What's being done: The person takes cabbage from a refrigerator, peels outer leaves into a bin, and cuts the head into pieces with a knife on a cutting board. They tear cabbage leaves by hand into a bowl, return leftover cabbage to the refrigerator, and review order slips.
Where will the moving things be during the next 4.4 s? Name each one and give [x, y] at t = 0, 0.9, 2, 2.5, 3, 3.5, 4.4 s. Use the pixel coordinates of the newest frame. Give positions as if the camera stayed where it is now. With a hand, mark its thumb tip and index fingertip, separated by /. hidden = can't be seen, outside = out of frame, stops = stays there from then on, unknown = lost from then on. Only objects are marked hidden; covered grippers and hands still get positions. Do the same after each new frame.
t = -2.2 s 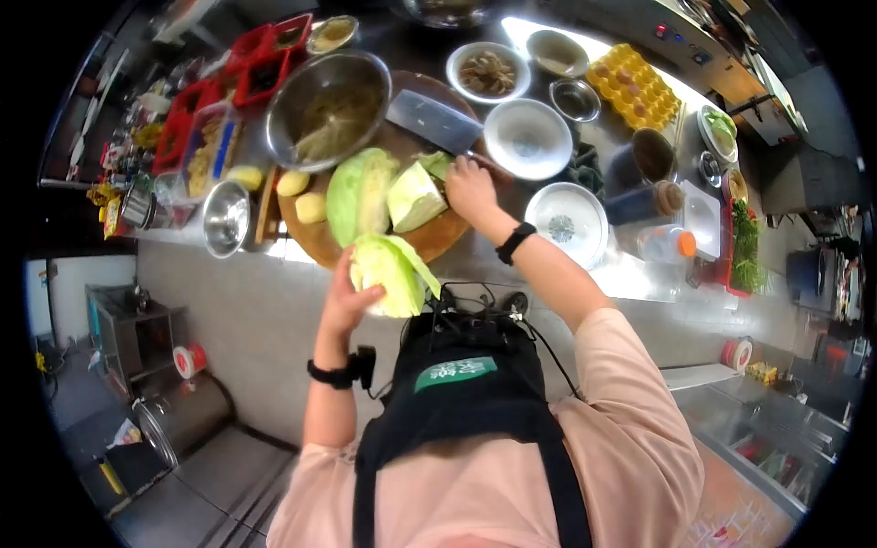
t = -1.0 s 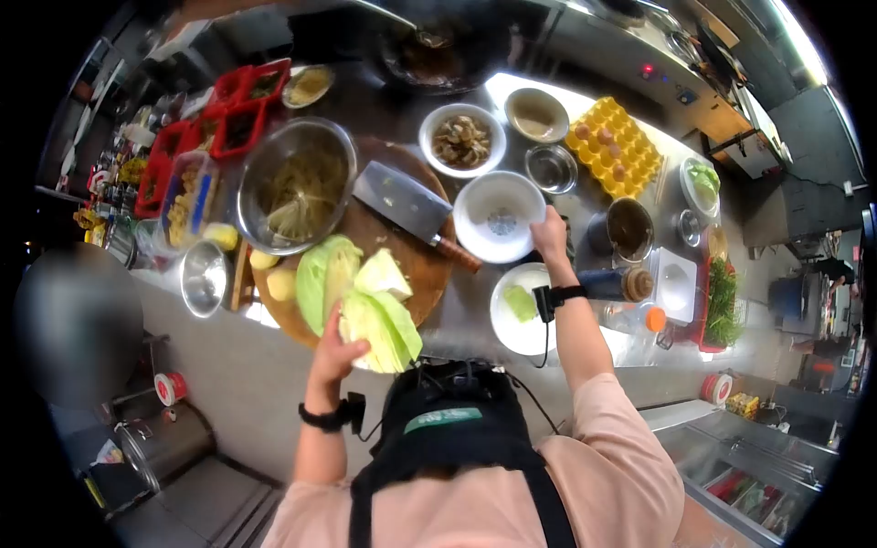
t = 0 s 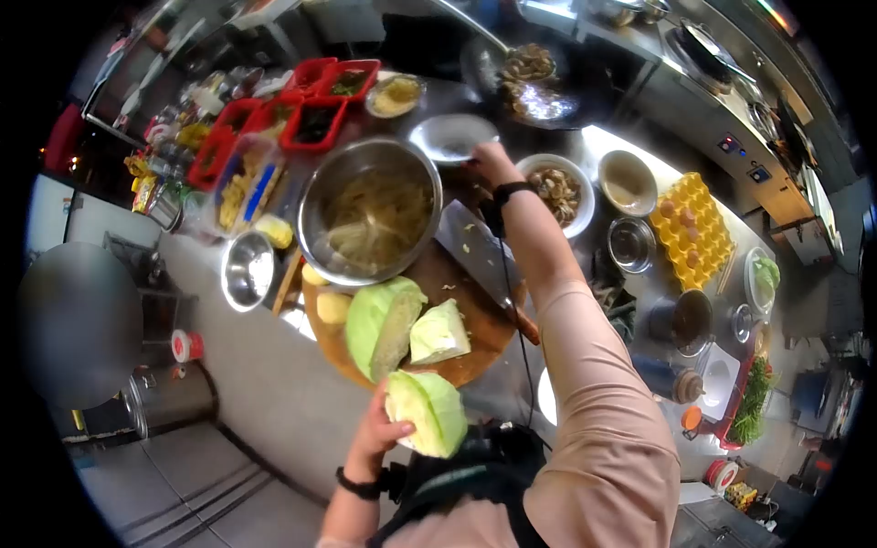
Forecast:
pale cabbage wedge: [426, 412] [505, 438] [525, 398] [525, 398] [525, 398] [525, 398] [508, 400]
small green cabbage leaf: [569, 383] [567, 399] [579, 409] [589, 413] [596, 402] [607, 400] [603, 389]
left hand: [414, 427]/[414, 373] [502, 439]/[513, 400] [592, 404]/[591, 396] [606, 416]/[602, 409] [603, 407]/[604, 398] [611, 409]/[607, 406] [488, 419]/[489, 396]
right hand: [469, 159]/[471, 155] [577, 427]/[571, 420] [610, 424]/[615, 416] [607, 411]/[611, 402] [619, 396]/[614, 392] [620, 389]/[614, 387] [511, 410]/[499, 374]

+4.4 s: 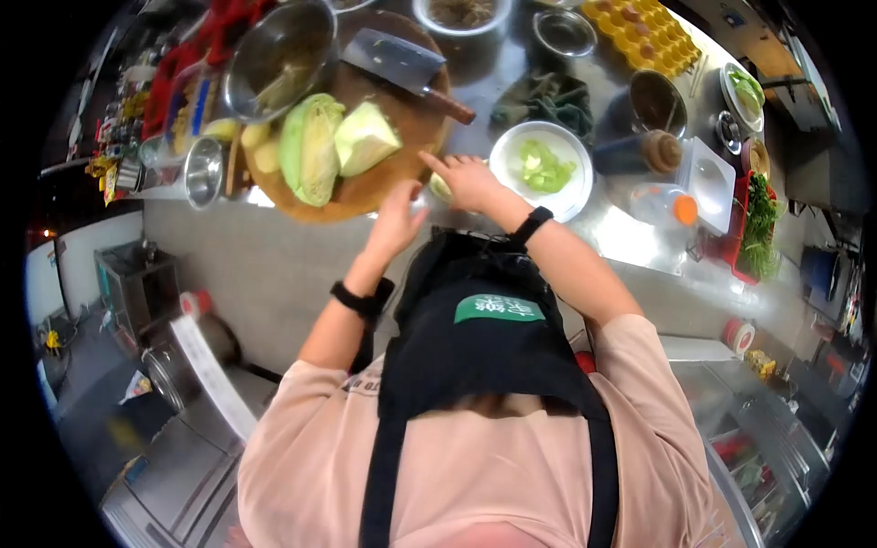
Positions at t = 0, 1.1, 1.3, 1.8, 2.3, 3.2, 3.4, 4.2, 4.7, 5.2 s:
pale cabbage wedge: [444, 184] [554, 183] [572, 186] [579, 200] [615, 218] [629, 221] [629, 221] [629, 221] [621, 213] [629, 208]
bunch of pale inner cabbage leaves: hidden hidden hidden [544, 175] [547, 173] [560, 191] [550, 193] [543, 176] [567, 196] [564, 177]
left hand: [426, 209]/[420, 182] [546, 211]/[541, 165] [563, 212]/[558, 162] [538, 184]/[542, 156] [539, 178]/[536, 145] [546, 200]/[549, 181] [534, 199]/[541, 183] [542, 189]/[541, 156] [544, 190]/[568, 180] [608, 228]/[605, 183]
right hand: [454, 200]/[426, 156] [554, 205]/[564, 162] [565, 204]/[585, 164] [595, 215]/[594, 182] [626, 223]/[629, 215] [556, 193]/[556, 188] [549, 198]/[545, 195] [558, 171]/[560, 163] [619, 216]/[624, 217] [615, 214]/[637, 195]

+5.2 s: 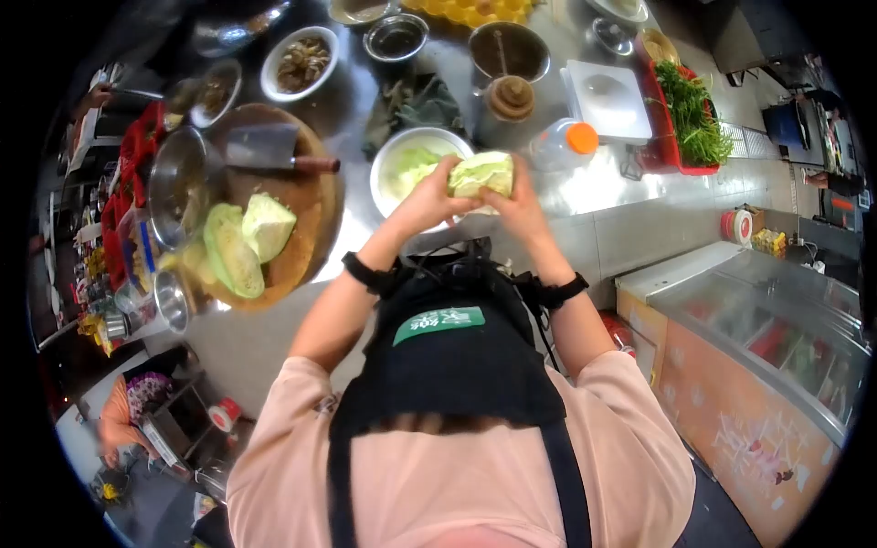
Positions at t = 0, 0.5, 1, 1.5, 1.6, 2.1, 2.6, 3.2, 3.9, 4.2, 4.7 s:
pale cabbage wedge: [481, 175] [445, 172] [483, 181] [515, 177] [518, 173] [518, 173] [518, 173] [518, 173] [521, 170] [519, 180] [440, 179]
bunch of pale cabbage leaves: hidden hidden [388, 195] [412, 196] [420, 193] [441, 185] [414, 184] [406, 181] [432, 175] [439, 181] hidden
left hand: [480, 203]/[464, 161] [443, 194]/[440, 173] [376, 192]/[380, 179] [400, 186]/[419, 176] [414, 186]/[424, 175] [425, 190]/[417, 171] [411, 175]/[408, 166] [390, 156]/[387, 159] [451, 209]/[459, 170] [445, 205]/[451, 156] [440, 173]/[437, 161]
right hand: [485, 185]/[504, 155] [452, 150]/[443, 156] [483, 167]/[486, 170] [512, 173]/[538, 159] [479, 175]/[498, 155] [436, 154]/[426, 160] [408, 205]/[407, 186] [425, 193]/[417, 177] [511, 179]/[530, 178] [514, 189]/[529, 173] [442, 189]/[439, 175]

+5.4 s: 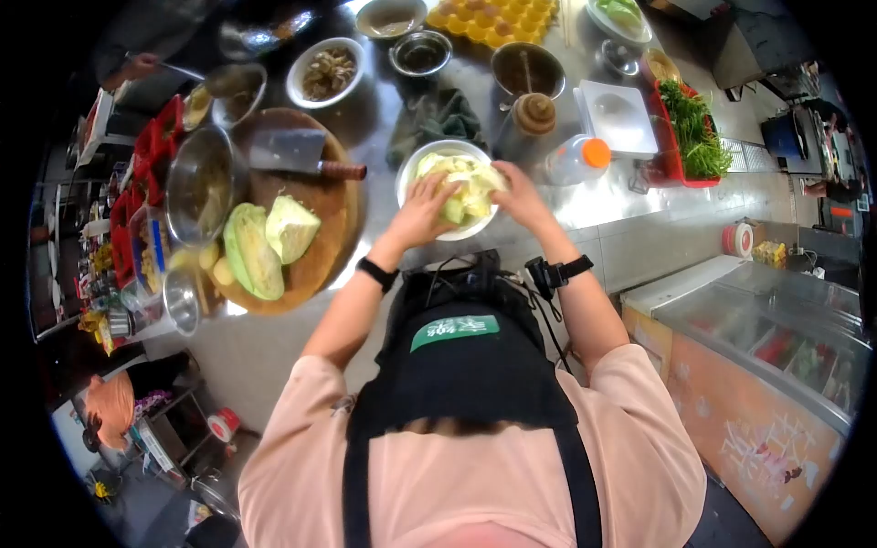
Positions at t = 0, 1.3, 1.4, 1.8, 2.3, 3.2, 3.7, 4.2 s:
pale cabbage wedge: [480, 190] [442, 185] [432, 182] hidden hidden hidden hidden hidden
large green cabbage wedge: [619, 12] [619, 12] [619, 12] [619, 12] [622, 4] [722, 28] [587, 268] [638, 283]
left hand: [451, 223]/[457, 180] [404, 165]/[403, 169] [416, 164]/[414, 164] [473, 186]/[461, 149] [478, 176]/[458, 147] [479, 187]/[466, 151] [584, 320]/[563, 223] [631, 352]/[620, 266]
right hand: [492, 190]/[494, 174] [468, 166]/[472, 166] [457, 173]/[466, 164] [656, 117]/[646, 106] [628, 17]/outside [743, 53]/[731, 37] [616, 297]/[609, 269] [669, 327]/[664, 235]

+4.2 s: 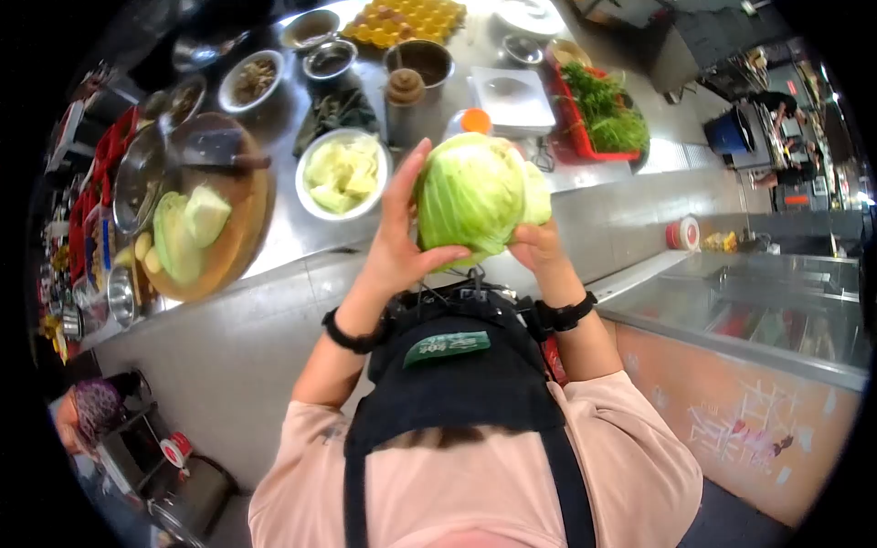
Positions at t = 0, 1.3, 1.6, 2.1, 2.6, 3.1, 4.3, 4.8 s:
large green cabbage wedge: [478, 196] [749, 238] [750, 227] [719, 191] [650, 245] [485, 416] [248, 240] [228, 234]
green outer cabbage leaf: hidden [581, 96] [637, 112] [626, 138] [626, 138] hidden hidden hidden
left hand: [474, 268]/[421, 156] [720, 128]/[721, 125] [734, 163]/[732, 142] [713, 204]/[702, 173] [641, 262]/[625, 233] [471, 418]/[450, 404] [238, 259]/[230, 248] [219, 245]/[220, 228]
right hand: [517, 232]/[510, 150] [740, 254]/[728, 222] [744, 234]/[734, 220] [717, 209]/[702, 182] [647, 248]/[629, 201] [489, 413]/[451, 367] [256, 252]/[259, 204] [239, 238]/[253, 212]

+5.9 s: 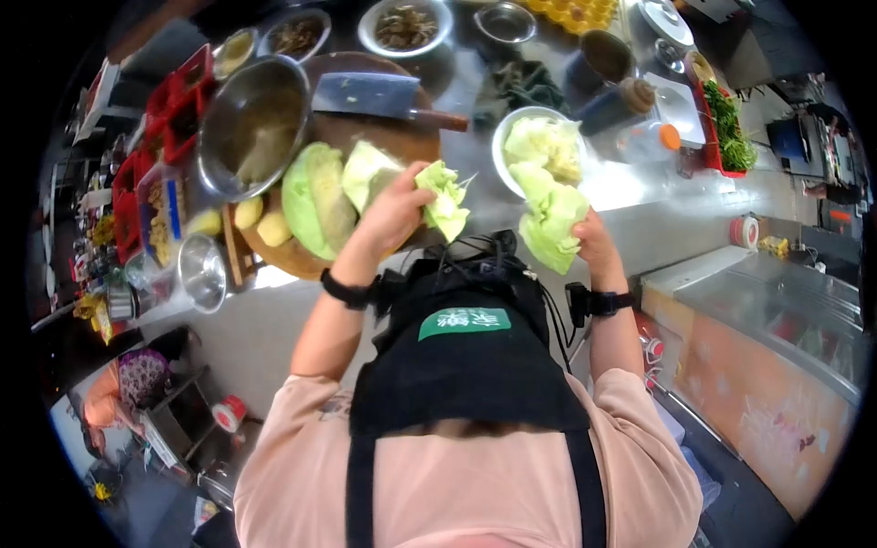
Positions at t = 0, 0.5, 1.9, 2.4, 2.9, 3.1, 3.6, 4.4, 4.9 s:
large green cabbage wedge: [552, 222] [623, 209] [612, 170] [615, 163] [631, 177] [644, 185] [625, 195] [642, 207] [656, 206]
bunch of green cabbage leaves: [443, 199] [555, 137] [587, 137] [587, 137] [587, 137] hidden hidden hidden hidden
green cabbage leaf strip: hidden hidden hidden hidden [608, 204] [577, 175] [552, 151] hidden hidden
left hand: [437, 195]/[443, 169] [540, 142]/[540, 115] [597, 211]/[594, 155] [596, 184]/[594, 153] [604, 194]/[605, 186] [579, 166]/[571, 159] [573, 172]/[581, 142] [603, 160]/[602, 135] [622, 164]/[625, 158]
right hand: [574, 228]/[548, 186] [636, 219]/[624, 190] [616, 192]/[613, 146] [618, 186]/[624, 145] [655, 181]/[625, 162] [657, 192]/[641, 173] [631, 207]/[628, 176] [643, 224]/[652, 182] [658, 226]/[662, 186]

